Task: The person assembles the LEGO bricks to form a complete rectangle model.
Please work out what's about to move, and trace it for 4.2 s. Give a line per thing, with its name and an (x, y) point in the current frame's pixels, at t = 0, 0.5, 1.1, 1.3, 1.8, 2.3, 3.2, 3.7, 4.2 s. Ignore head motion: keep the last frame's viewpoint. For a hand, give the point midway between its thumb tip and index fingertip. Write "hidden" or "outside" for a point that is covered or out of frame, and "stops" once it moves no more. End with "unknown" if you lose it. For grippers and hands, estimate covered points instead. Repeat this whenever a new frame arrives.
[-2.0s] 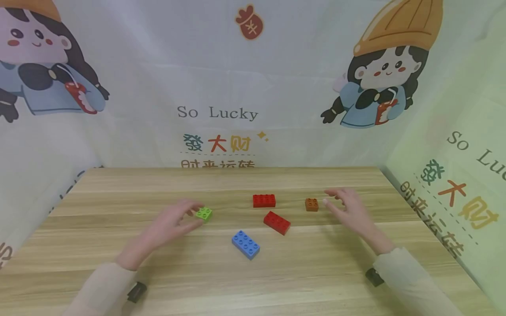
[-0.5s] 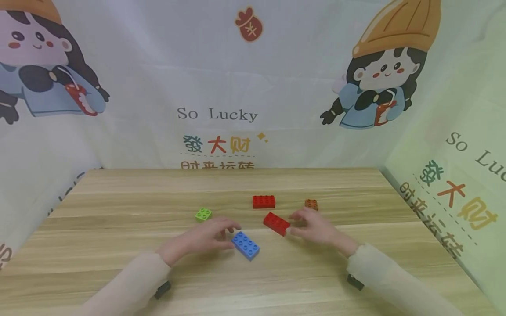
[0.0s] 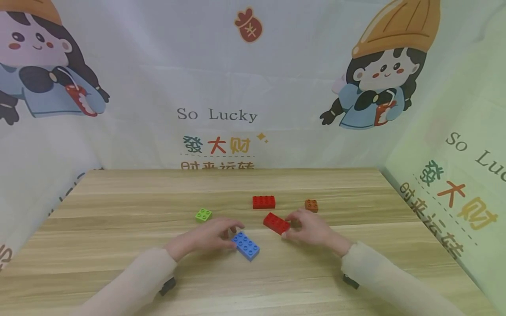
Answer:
blue 2x4 LEGO brick: (246, 246) (246, 246) (245, 245) (245, 244) (246, 238) (246, 234) (251, 231) stops

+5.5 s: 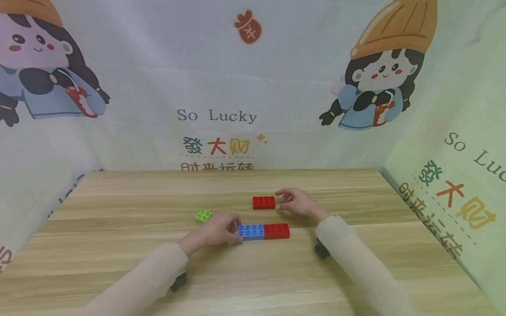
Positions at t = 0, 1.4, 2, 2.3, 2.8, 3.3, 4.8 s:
red 2x4 LEGO brick: (263, 203) (264, 203) (270, 204) (272, 205) (274, 206) (276, 211) (266, 226)
right hand: (270, 197) (266, 200) (271, 200) (274, 200) (276, 203) (278, 208) (269, 220)

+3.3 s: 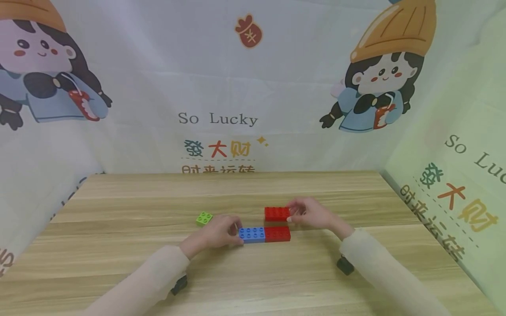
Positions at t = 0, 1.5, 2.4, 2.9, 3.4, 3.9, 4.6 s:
red 2x4 LEGO brick: (277, 213) (267, 229) stops
left hand: (238, 230) (238, 231) (238, 231) (246, 221) (251, 222) stops
right hand: (278, 210) (270, 223) (269, 224) (269, 224) (268, 224) stops

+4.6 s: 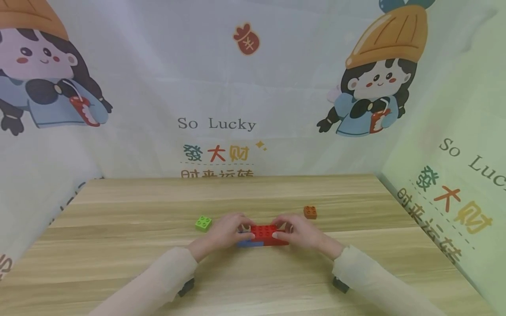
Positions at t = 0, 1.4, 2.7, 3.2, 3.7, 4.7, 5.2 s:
right hand: (265, 225) (265, 226) (285, 211) (299, 206) (300, 206) (299, 209) (297, 212)

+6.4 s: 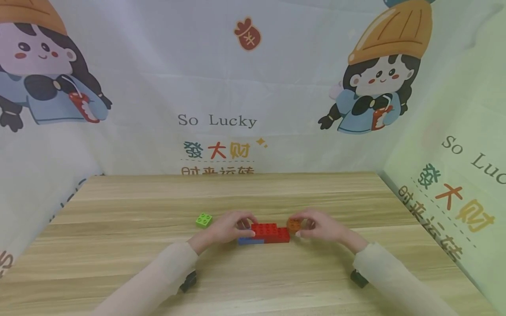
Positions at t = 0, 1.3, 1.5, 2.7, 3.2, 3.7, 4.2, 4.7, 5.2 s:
orange-brown 2x2 LEGO brick: (294, 226) (285, 230) stops
right hand: (284, 221) (275, 224) (274, 223) (274, 225) (272, 224) stops

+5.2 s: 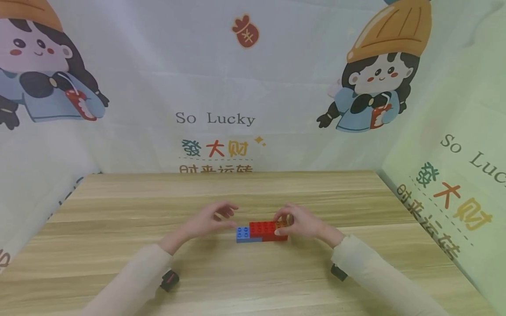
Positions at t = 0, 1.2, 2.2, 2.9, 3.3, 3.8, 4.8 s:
lime green 2x2 LEGO brick: (202, 218) (202, 218) (203, 218) (203, 220) (207, 221) (214, 224) (228, 230)
left hand: (233, 213) (205, 206) (204, 210) (204, 213) (209, 215) (215, 219) (229, 224)

